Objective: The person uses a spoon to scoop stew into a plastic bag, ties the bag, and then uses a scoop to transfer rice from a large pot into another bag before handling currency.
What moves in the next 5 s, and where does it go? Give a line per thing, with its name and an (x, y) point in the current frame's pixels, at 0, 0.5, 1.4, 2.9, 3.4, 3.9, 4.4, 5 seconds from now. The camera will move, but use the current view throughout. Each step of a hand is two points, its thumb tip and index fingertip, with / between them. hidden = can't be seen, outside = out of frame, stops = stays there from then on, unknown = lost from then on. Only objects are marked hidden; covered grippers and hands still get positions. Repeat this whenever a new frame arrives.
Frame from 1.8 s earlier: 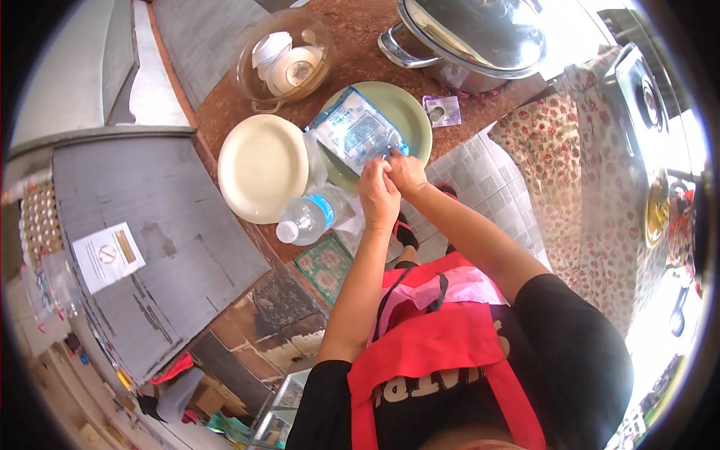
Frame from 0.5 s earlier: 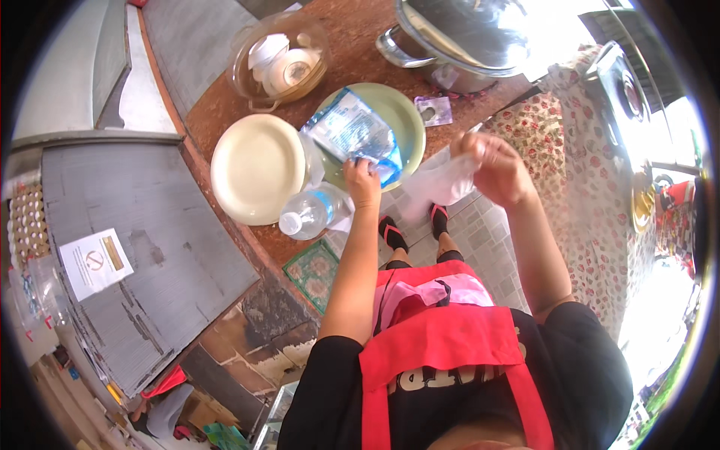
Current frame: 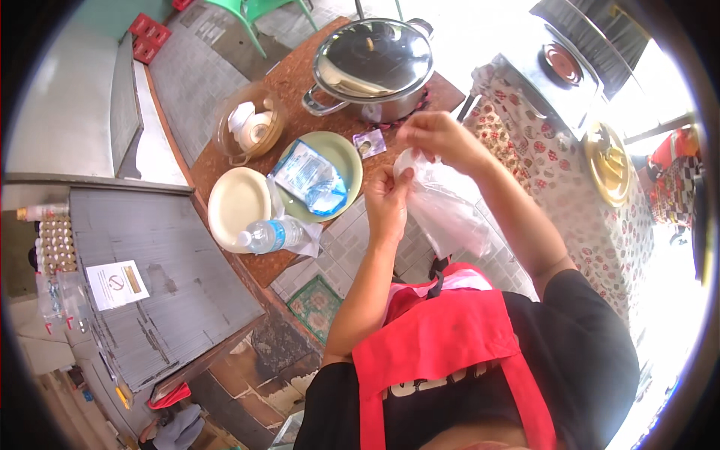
clear plastic food bag: (441, 205) (449, 185) (451, 206) (492, 220) (488, 226) (483, 197) (470, 204) (374, 126)
left hand: (410, 169)/(407, 175) (406, 155)/(411, 148) (394, 181)/(398, 190) (453, 169)/(449, 172) (473, 164)/(464, 155) (457, 159)/(453, 160) (424, 204)/(428, 205) (350, 142)/(342, 128)
right hand: (403, 133)/(407, 141) (488, 146)/(474, 163) (498, 165)/(491, 165) (466, 161)/(466, 167) (458, 181)/(457, 179) (473, 166)/(479, 166) (455, 144)/(477, 146) (366, 96)/(381, 90)

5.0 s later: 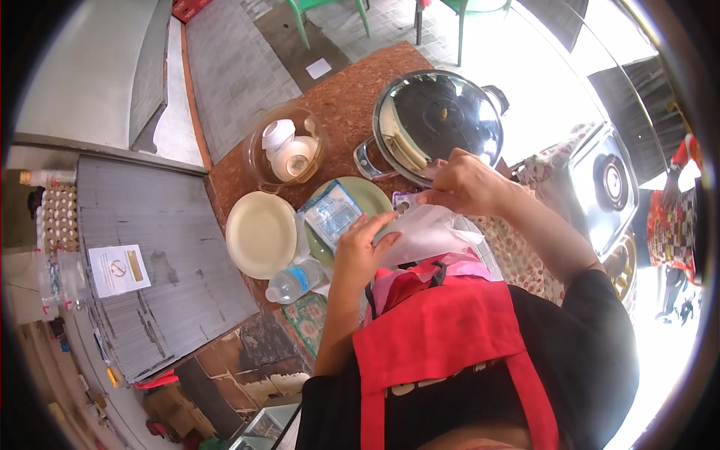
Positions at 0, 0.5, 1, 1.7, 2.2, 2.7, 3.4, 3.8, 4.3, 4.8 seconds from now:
clear plastic food bag: (425, 234) (383, 203) (390, 185) (406, 228) (414, 223) (436, 214) (474, 208) (477, 205) (471, 208) (475, 203)
steel pot lid: (439, 124) (435, 130) (423, 114) (370, 95) (357, 94) (366, 88) stops
white rice scoop: hidden hidden hidden (431, 146) (431, 146) (453, 143) (443, 110) (438, 155) (449, 168) (454, 170)
left hand: (396, 236)/(392, 219) (365, 211)/(351, 213) (373, 174)/(358, 179) (393, 242)/(386, 246) (406, 232)/(398, 232) (427, 222)/(416, 218) (457, 187)/(468, 195) (459, 188)/(464, 208) (460, 191)/(465, 201) (470, 189)/(472, 190)
right hand: (428, 205)/(444, 198) (436, 121)/(453, 122) (440, 82)/(440, 82) (363, 81)/(371, 83) (362, 91)/(367, 94) (455, 163)/(459, 157) (454, 136)/(437, 119) (460, 153)/(440, 144) (469, 164)/(448, 156) (469, 165)/(461, 164)

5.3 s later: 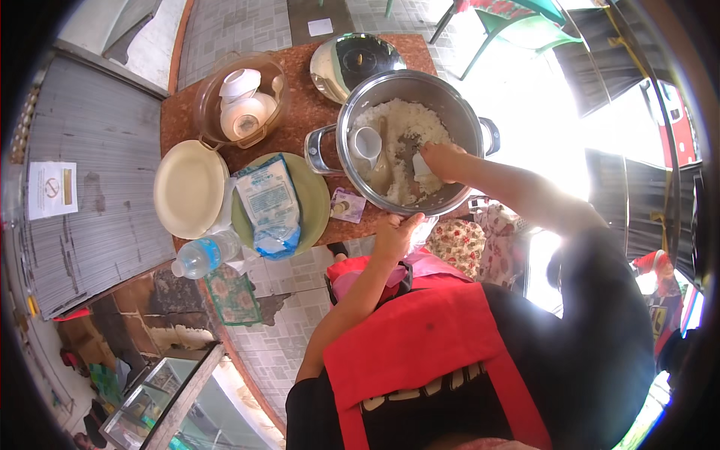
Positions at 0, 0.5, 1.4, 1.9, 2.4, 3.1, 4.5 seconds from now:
clear plastic food bag: (421, 231) (421, 234) (414, 164) (414, 94) (404, 112) (420, 122) (395, 126)
white rice scoop: (422, 166) (397, 190) (412, 179) (423, 171) (406, 173) (443, 126) (436, 166)
left hand: (421, 216)/(422, 216) (420, 217)/(420, 217) (367, 139)/(387, 133) (396, 122)/(404, 101) (378, 111)/(393, 86) (394, 135)/(407, 90) (359, 112)/(366, 115)
right hand: (443, 173)/(429, 157) (421, 200)/(421, 189) (422, 170)/(417, 164) (418, 120)/(412, 108) (421, 177)/(421, 174) (443, 152)/(442, 162) (439, 102)/(439, 98)

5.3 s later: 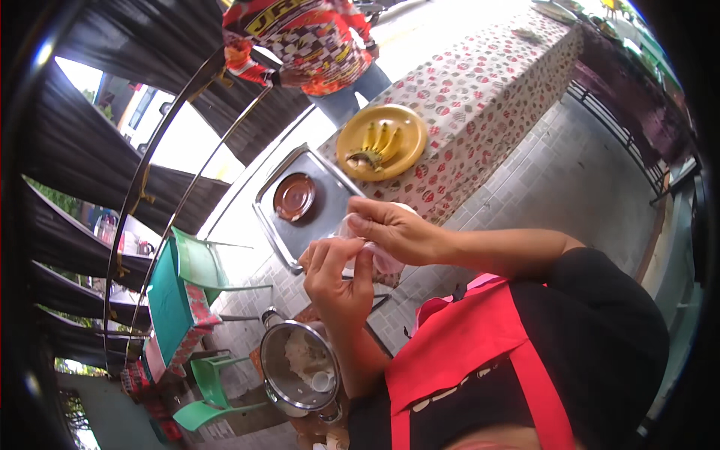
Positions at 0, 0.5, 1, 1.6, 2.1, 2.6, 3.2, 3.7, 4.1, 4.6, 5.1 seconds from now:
clear plastic food bag: (380, 250) (516, 129) (484, 68) (496, 38) (531, 60) (511, 59) hidden hidden hidden hidden hidden
left hand: (361, 247)/(356, 247) (526, 126)/(492, 96) (484, 62)/(483, 66) (489, 32)/(487, 28) (527, 45)/(529, 45) (510, 51)/(500, 42) (519, 25)/(517, 22) (558, 26)/(548, 22) (652, 102)/(647, 92) outside outside
right hand: (349, 218)/(345, 228) (500, 87)/(487, 88) (463, 32)/(461, 37) (512, 36)/(513, 44) (527, 39)/(530, 45) (511, 46)/(515, 53) (510, 42)/(504, 41) (506, 39)/(501, 39) (526, 137)/(516, 138) (474, 363)/(472, 364) (451, 413)/(455, 410)

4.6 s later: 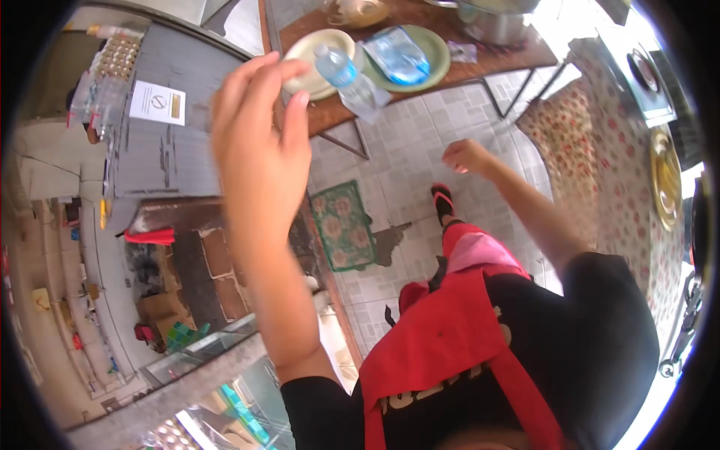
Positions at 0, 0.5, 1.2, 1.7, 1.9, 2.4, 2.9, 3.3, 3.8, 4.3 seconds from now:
plastic water bottle: (341, 72) (329, 79) (327, 80) (328, 80) (328, 80) (328, 80) hidden hidden hidden hidden
white plastic carrier bag: (367, 102) (365, 116) (400, 174) (498, 294) (512, 328) (566, 405) (600, 414) (606, 422) (615, 424) (619, 420)
left hand: (302, 95)/(301, 65) (322, 76)/(316, 61) (317, 73)/(316, 56) (482, 233)/(500, 264) (543, 297)/(545, 294) (569, 386)/(570, 382) (603, 389)/(600, 386) (607, 401)/(606, 397) (623, 403)/(623, 402) (626, 397)/(625, 397)
right hand: (444, 161)/(441, 159) (371, 133)/(373, 138) (442, 199)/(439, 200) (484, 300)/(497, 287) (486, 351)/(496, 344) (577, 393)/(577, 385) (598, 415)/(598, 409) (611, 412)/(610, 409) (618, 411)/(620, 406) (621, 409)/(622, 403)

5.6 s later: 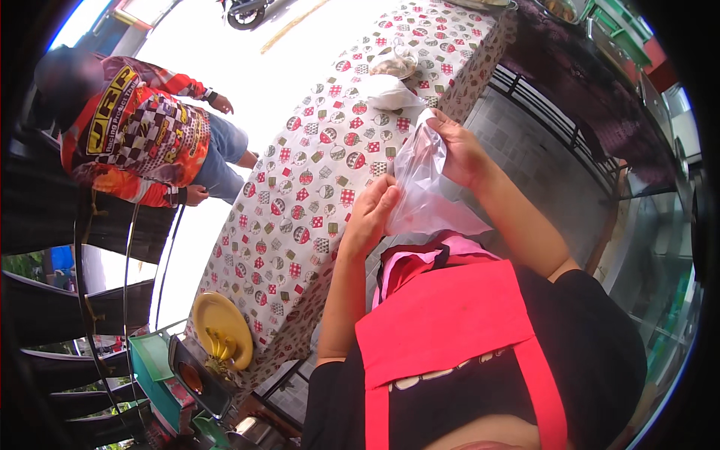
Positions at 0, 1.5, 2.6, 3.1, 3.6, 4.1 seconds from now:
clear plastic food bag: (389, 93) (353, 128) (319, 126) (332, 131) hidden hidden
white plastic carrier bag: (425, 191) (365, 113) (316, 116) (325, 139) (299, 147) (284, 81)
tied plastic bag of stew: (394, 65) (394, 65) (358, 38) hidden hidden hidden
left hand: (389, 183)/(394, 198) (348, 137)/(311, 116) (310, 147)/(280, 119) (314, 182)/(281, 157) (244, 194)/(247, 188) (230, 72)/(238, 60)
right hand: (428, 118)/(418, 112) (340, 96)/(337, 109) (373, 6)/(373, 22) (294, 177)/(300, 182) (329, 133)/(338, 116) (273, 53)/(269, 56)

